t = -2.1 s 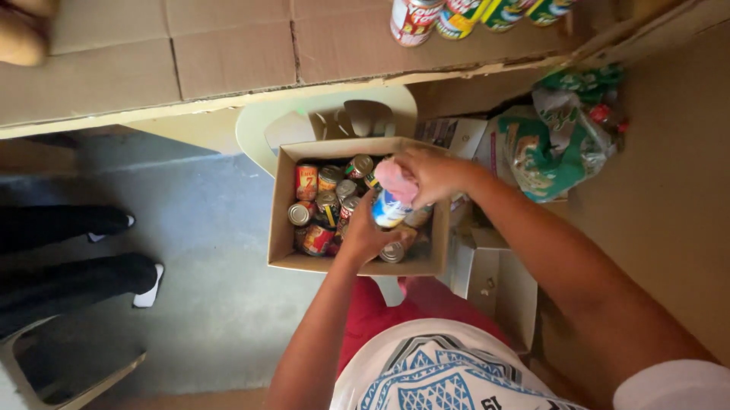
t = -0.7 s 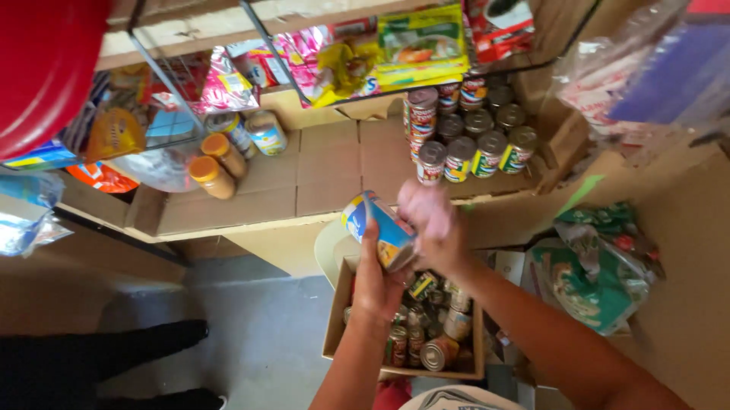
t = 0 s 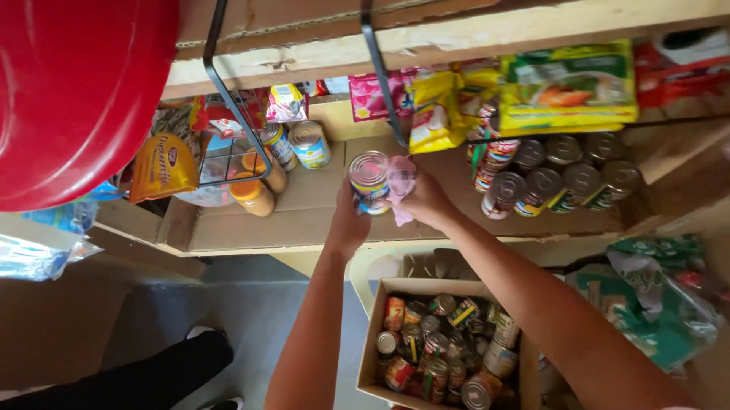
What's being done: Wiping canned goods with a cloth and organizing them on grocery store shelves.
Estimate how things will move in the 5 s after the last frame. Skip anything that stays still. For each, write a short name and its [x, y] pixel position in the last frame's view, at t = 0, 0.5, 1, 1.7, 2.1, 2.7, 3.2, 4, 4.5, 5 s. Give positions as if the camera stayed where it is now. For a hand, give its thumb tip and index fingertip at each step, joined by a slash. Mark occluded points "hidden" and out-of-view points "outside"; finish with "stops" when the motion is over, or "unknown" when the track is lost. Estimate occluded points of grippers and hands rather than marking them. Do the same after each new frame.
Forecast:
pink cloth: [400, 184] [399, 182] [368, 158] [357, 173] [338, 190] [423, 332] [428, 390] [531, 314] [659, 186] [582, 127]
large blue-label can: [371, 182] [375, 170] [346, 153] [319, 132] stops
light blue and white can: [309, 146] [319, 148] [320, 177] [310, 185] [303, 180] [316, 166] stops
red Young's Town sardine can: hidden hidden hidden hidden hidden hidden hidden [485, 321] [593, 176] hidden
left hand: [370, 210]/[358, 171] [349, 150]/[299, 156] [341, 182]/[300, 177] [330, 194]/[286, 186] [321, 192]/[284, 190] [406, 342]/[399, 330] [437, 401]/[428, 392] [490, 332]/[480, 296] [585, 202]/[557, 137] [520, 162]/[489, 133]
right hand: [378, 206]/[380, 171] [384, 193]/[387, 178] [361, 162]/[365, 143] [352, 186]/[344, 169] [339, 204]/[334, 190] [428, 351]/[419, 342] [428, 406]/[421, 395] [519, 318]/[514, 275] [614, 196]/[637, 160] [553, 141]/[575, 109]

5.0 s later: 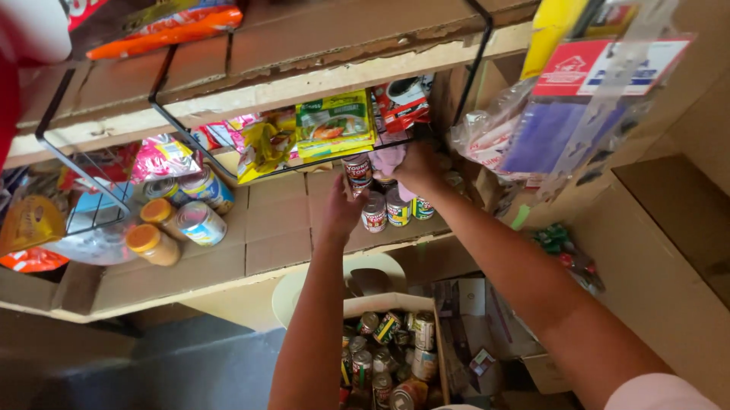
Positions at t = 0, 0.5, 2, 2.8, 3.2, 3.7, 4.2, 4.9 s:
pink cloth: [391, 159] [391, 166] [434, 210] [361, 352] [377, 340] [407, 298] [438, 222] [431, 144]
red Young's Town sardine can: hidden hidden hidden hidden [367, 350] [382, 301] [411, 210] [410, 136]
left hand: [369, 192]/[344, 174] [368, 189]/[351, 178] [368, 206]/[346, 191] [376, 383]/[357, 370] [374, 360]/[366, 350] [388, 302]/[378, 290] [417, 225]/[399, 193] [402, 157]/[399, 139]
right hand: [375, 173]/[383, 148] [380, 178]/[390, 160] [410, 222]/[417, 197] [371, 377]/[352, 353] [385, 351]/[375, 342] [407, 302]/[394, 290] [422, 230]/[420, 205] [407, 146]/[412, 151]

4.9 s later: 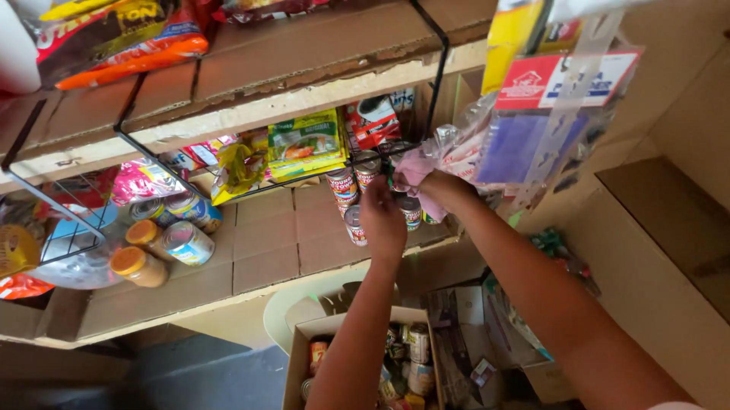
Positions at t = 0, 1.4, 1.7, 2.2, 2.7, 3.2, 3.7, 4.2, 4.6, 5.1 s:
pink cloth: [417, 174] [428, 206] [385, 315] [349, 400] outside outside [388, 397] [388, 394] [372, 296] [364, 330]
green Young's Town sardine can: hidden hidden hidden hidden hidden hidden hidden hidden [362, 333] [356, 287]
left hand: [385, 195]/[380, 177] [368, 200]/[316, 184] [376, 308]/[364, 285] [329, 393]/[348, 390] outside outside/[360, 408] [379, 405]/[364, 392] [388, 400]/[364, 384] [365, 349]/[349, 316] [335, 290]/[361, 279]
right hand: [393, 177]/[398, 182] [418, 216]/[426, 173] [392, 332]/[380, 286] [345, 404]/[331, 381] outside outside outside/[377, 394] [382, 399]/[373, 379] [357, 296]/[351, 294] [383, 317]/[371, 302]

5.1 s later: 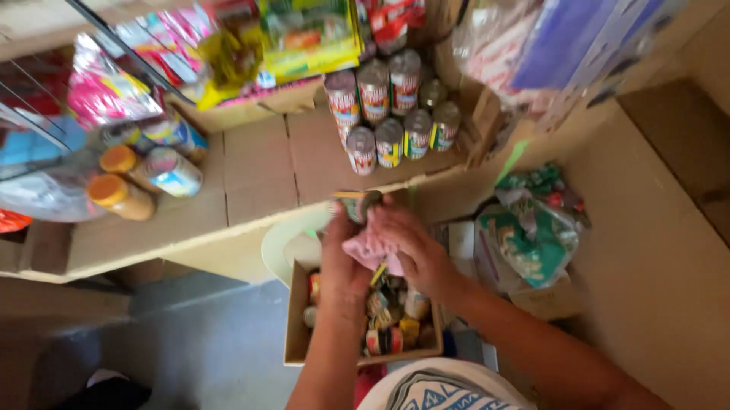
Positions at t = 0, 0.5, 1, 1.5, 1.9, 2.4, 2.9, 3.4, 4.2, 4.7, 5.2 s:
pink cloth: [374, 247] [417, 182] [395, 171] [403, 191] [348, 252] [365, 309] [342, 303] [369, 300] [394, 279] [430, 245] [433, 198]
green Young's Town sardine can: [357, 206] [333, 104] [342, 102] [343, 113] stops
green Young's Town sardine can: hidden hidden hidden hidden hidden hidden hidden [348, 307] [360, 280] [402, 233] [403, 186]
left hand: [338, 207]/[365, 196] [352, 122]/[327, 91] [358, 129]/[333, 102] [352, 157]/[325, 140] [358, 260]/[360, 250] [350, 327]/[339, 316] [356, 319]/[339, 310] [356, 318]/[341, 301] [369, 275]/[357, 268] [384, 227]/[386, 211] [407, 185]/[392, 157]
right hand: [394, 233]/[383, 217] [401, 148]/[405, 136] [381, 156]/[367, 111] [382, 175]/[379, 156] [348, 259]/[348, 237] [364, 314]/[359, 296] [345, 310]/[337, 296] [365, 311]/[361, 297] [385, 290]/[379, 266] [418, 237]/[413, 230] [416, 209]/[414, 176]

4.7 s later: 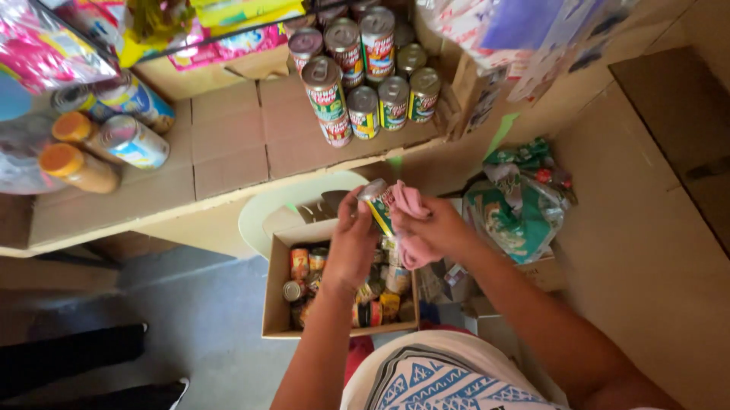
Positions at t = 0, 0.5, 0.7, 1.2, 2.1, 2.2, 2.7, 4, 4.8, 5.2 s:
pink cloth: [411, 222] [415, 173] [405, 113] [387, 77] [389, 88] [392, 96] [373, 248] [339, 237] [431, 197] [441, 152]
green Young's Town sardine can: [381, 208] [381, 159] [374, 87] [355, 59] [354, 64] [370, 61] stops
green Young's Town sardine can: hidden hidden hidden hidden hidden hidden hidden hidden [362, 185] [425, 102]
left hand: [363, 203]/[366, 186] [386, 158]/[372, 127] [371, 128]/[351, 99] [325, 108]/[294, 86] [331, 111]/[306, 86] [330, 121]/[299, 98] [303, 249]/[296, 251] [349, 234]/[369, 229] [354, 169]/[368, 162] [400, 124]/[387, 113]
right hand: [398, 214]/[394, 207] [396, 184]/[396, 150] [376, 123]/[388, 70] [356, 84]/[371, 32] [361, 102]/[375, 47] [366, 105]/[383, 60] [349, 231]/[370, 235] [341, 243]/[337, 225] [426, 189]/[430, 172] [425, 129]/[447, 78]

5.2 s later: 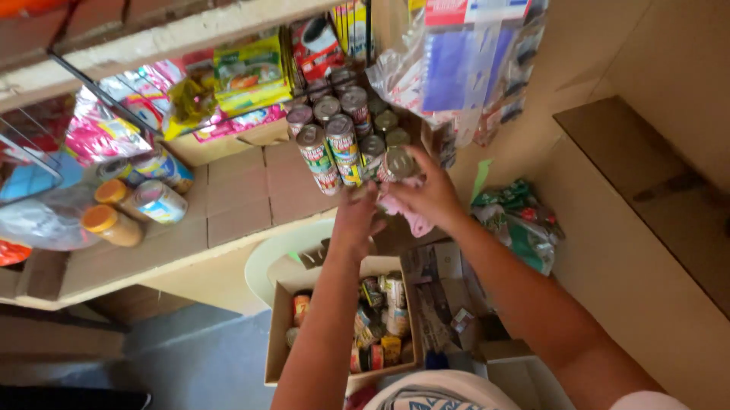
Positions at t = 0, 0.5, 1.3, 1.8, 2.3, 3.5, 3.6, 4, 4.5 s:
pink cloth: [407, 208] [398, 156] [403, 160] [395, 252] [354, 317] [312, 339] [319, 312] [336, 317] [335, 281]
green Young's Town sardine can: [398, 167] [377, 119] [376, 128] [381, 153] stops
small yellow-label can: hidden hidden hidden hidden hidden hidden [327, 342] [308, 331] [304, 296]
left hand: [372, 188]/[364, 180] [355, 150]/[358, 115] [355, 151]/[360, 116] [377, 245]/[381, 231] [308, 331]/[310, 322] [335, 355]/[330, 333] [340, 344]/[326, 329] [305, 322]/[310, 305] [299, 288]/[289, 273]
right hand: [391, 192]/[405, 151] [376, 143]/[376, 103] [382, 149]/[383, 103] [376, 226]/[379, 218] [353, 328]/[348, 304] [318, 343]/[303, 325] [323, 323]/[314, 308] [347, 342]/[336, 329] [331, 284]/[326, 287]

